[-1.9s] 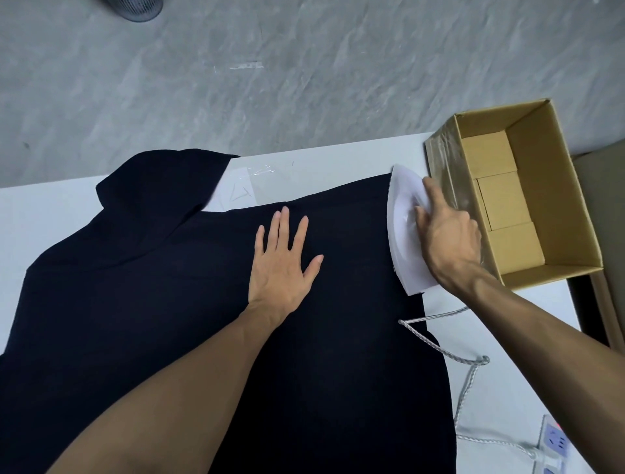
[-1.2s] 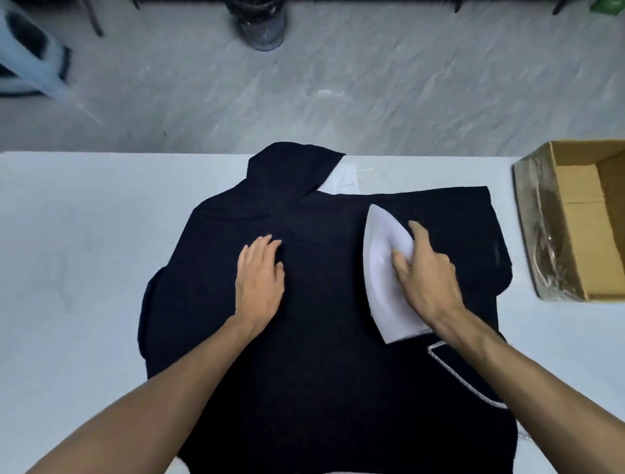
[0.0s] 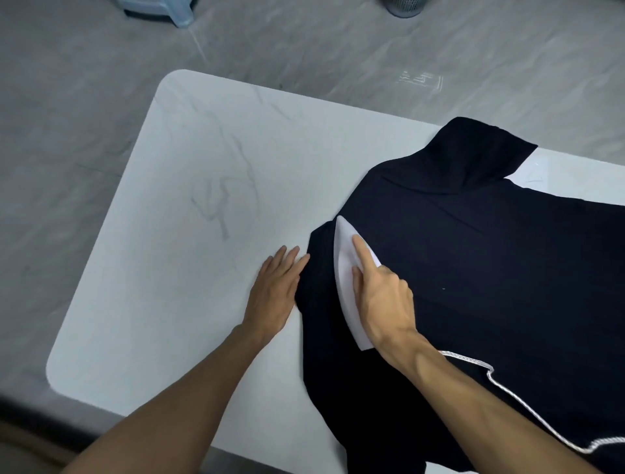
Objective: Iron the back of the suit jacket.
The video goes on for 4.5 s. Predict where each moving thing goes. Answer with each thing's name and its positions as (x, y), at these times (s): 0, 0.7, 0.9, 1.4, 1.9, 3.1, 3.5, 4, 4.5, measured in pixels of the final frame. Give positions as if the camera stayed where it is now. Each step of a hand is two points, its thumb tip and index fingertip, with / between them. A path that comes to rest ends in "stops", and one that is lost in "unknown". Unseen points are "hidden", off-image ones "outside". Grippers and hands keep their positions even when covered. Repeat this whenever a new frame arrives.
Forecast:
white corded iron: (355, 283) (398, 282) (355, 278) (344, 268) (344, 266) (381, 278) (351, 276) (401, 286) (452, 294)
left hand: (295, 272)/(304, 251) (298, 280)/(303, 248) (298, 277)/(308, 251) (307, 275)/(328, 225) (264, 226)/(264, 242) (305, 279)/(315, 226) (305, 279)/(315, 226) (348, 284)/(357, 234) (344, 286)/(353, 235)
right hand: (359, 267)/(362, 231) (405, 265)/(414, 230) (365, 262)/(379, 225) (346, 251)/(356, 218) (348, 248)/(360, 215) (388, 266)/(401, 231) (355, 263)/(367, 228) (402, 275)/(416, 239) (467, 283)/(481, 249)

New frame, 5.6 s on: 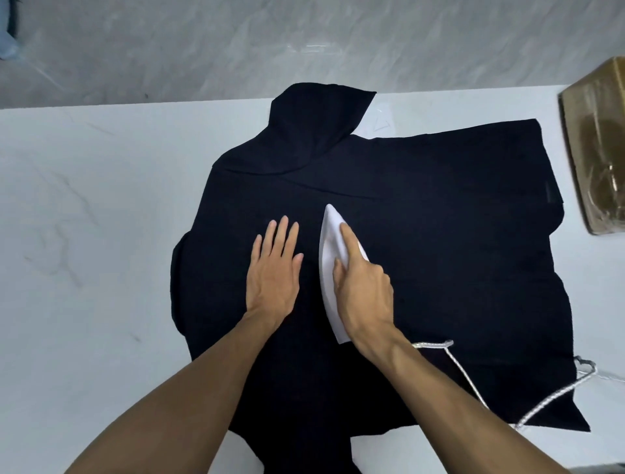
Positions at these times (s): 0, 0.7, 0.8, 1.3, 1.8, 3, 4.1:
white corded iron: (341, 274) (383, 264) (356, 273) (411, 264) (413, 278) (487, 279) (534, 279)
left hand: (296, 253)/(288, 223) (302, 253)/(284, 223) (303, 253)/(284, 223) (302, 253)/(284, 223) (346, 258)/(331, 228) (365, 257)/(349, 228) (365, 258)/(351, 229)
right hand: (341, 259)/(347, 219) (380, 252)/(384, 213) (357, 260)/(358, 219) (419, 247)/(423, 211) (417, 258)/(423, 223) (495, 260)/(502, 229) (529, 260)/(537, 229)

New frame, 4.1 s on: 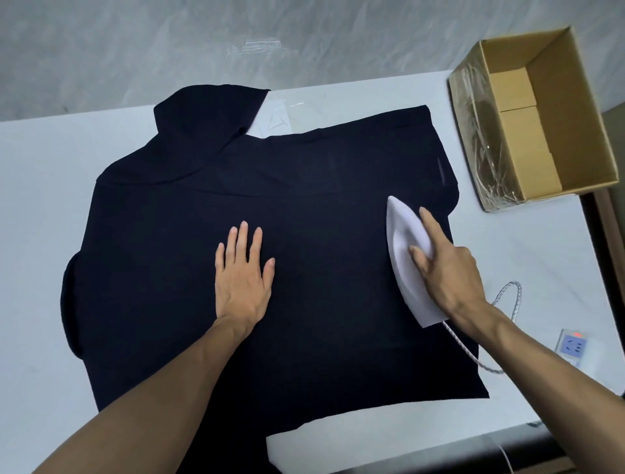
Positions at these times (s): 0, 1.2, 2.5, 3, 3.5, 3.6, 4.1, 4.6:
white corded iron: (414, 262) (357, 229) (408, 220) (438, 216) (392, 221) (410, 218) (319, 269) (160, 348)
left hand: (267, 258)/(251, 230) (221, 253)/(203, 234) (299, 238)/(272, 214) (299, 238)/(272, 215) (298, 239)/(272, 215) (298, 238)/(272, 214) (195, 272)/(201, 244) (93, 349)/(60, 317)
right hand: (407, 244)/(414, 213) (343, 233)/(355, 219) (410, 203)/(413, 177) (449, 199)/(444, 168) (399, 207)/(391, 173) (426, 203)/(424, 169) (313, 252)/(321, 236) (145, 350)/(135, 320)

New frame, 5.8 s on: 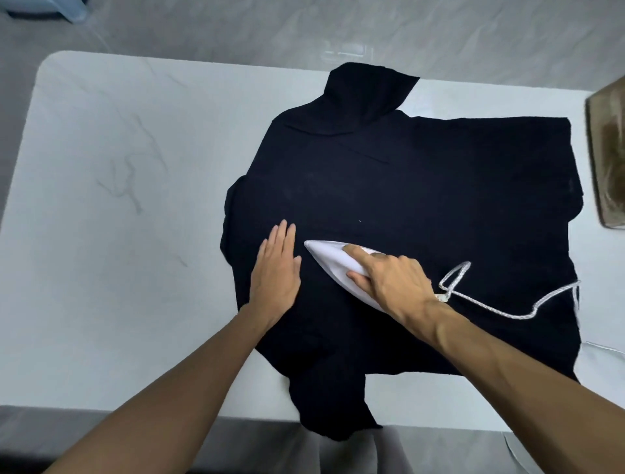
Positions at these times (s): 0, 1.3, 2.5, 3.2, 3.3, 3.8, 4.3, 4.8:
white corded iron: (358, 274) (320, 298) (323, 288) (302, 280) (333, 289) (347, 290) (374, 301) (418, 308)
left hand: (292, 256)/(284, 225) (238, 276)/(235, 242) (243, 293)/(240, 245) (233, 261)/(236, 235) (238, 261)/(236, 235) (283, 267)/(270, 242) (312, 269)/(295, 242) (344, 277)/(329, 248)
right hand: (352, 271)/(349, 250) (316, 291)/(312, 253) (327, 278)/(329, 239) (316, 289)/(309, 239) (344, 293)/(339, 246) (359, 297)/(354, 254) (375, 305)/(371, 267) (414, 311)/(425, 274)

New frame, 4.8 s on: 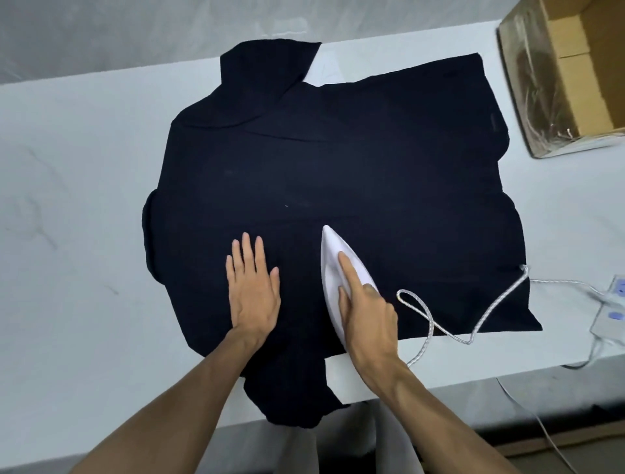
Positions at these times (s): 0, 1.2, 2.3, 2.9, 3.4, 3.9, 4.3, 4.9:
white corded iron: (347, 283) (387, 265) (408, 268) (441, 265) (493, 255) (478, 260) (523, 255) (529, 248)
left hand: (279, 267)/(259, 241) (300, 267)/(279, 241) (356, 262)/(339, 231) (390, 265)/(376, 231) (405, 260)/(383, 226) (420, 255)/(398, 220) (419, 256)/(396, 221) (421, 269)/(400, 225)
right hand: (345, 287)/(347, 248) (383, 263)/(393, 222) (409, 262)/(405, 226) (443, 251)/(447, 217) (504, 243)/(509, 209) (482, 249)/(492, 214) (537, 241)/(553, 213) (542, 235)/(556, 204)

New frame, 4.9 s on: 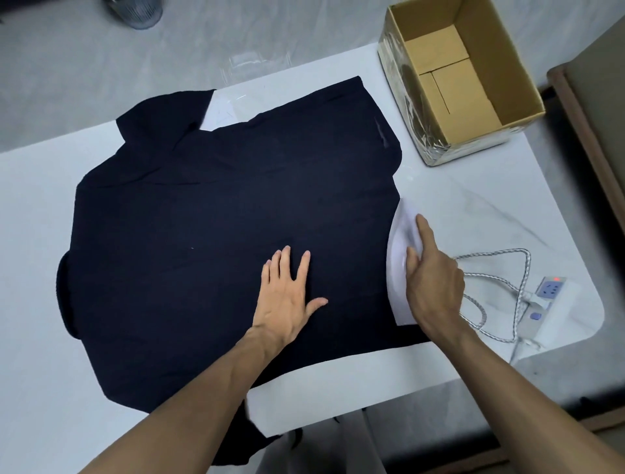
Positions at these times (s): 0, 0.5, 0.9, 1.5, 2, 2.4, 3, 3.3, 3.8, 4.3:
white corded iron: (408, 262) (389, 240) (316, 268) (190, 327) (202, 341) (220, 339) (233, 338) (262, 329) (295, 314) (295, 313)
dark navy suit jacket: (242, 242) (241, 214) (255, 213) (239, 227) stops
left hand: (323, 292)/(302, 251) (321, 253)/(303, 212) (222, 289)/(200, 262) (112, 355)/(109, 328) (116, 344)/(102, 323) (187, 325)/(162, 305) (179, 330)/(163, 304) (210, 314)/(184, 297) (224, 302)/(190, 296) (225, 302)/(191, 296)
right hand: (417, 248)/(426, 215) (397, 226)/(402, 193) (305, 256)/(299, 221) (178, 330)/(167, 298) (196, 336)/(189, 313) (219, 334)/(217, 308) (228, 334)/(224, 298) (263, 328)/(255, 294) (296, 315)/(294, 279) (296, 311)/(298, 276)

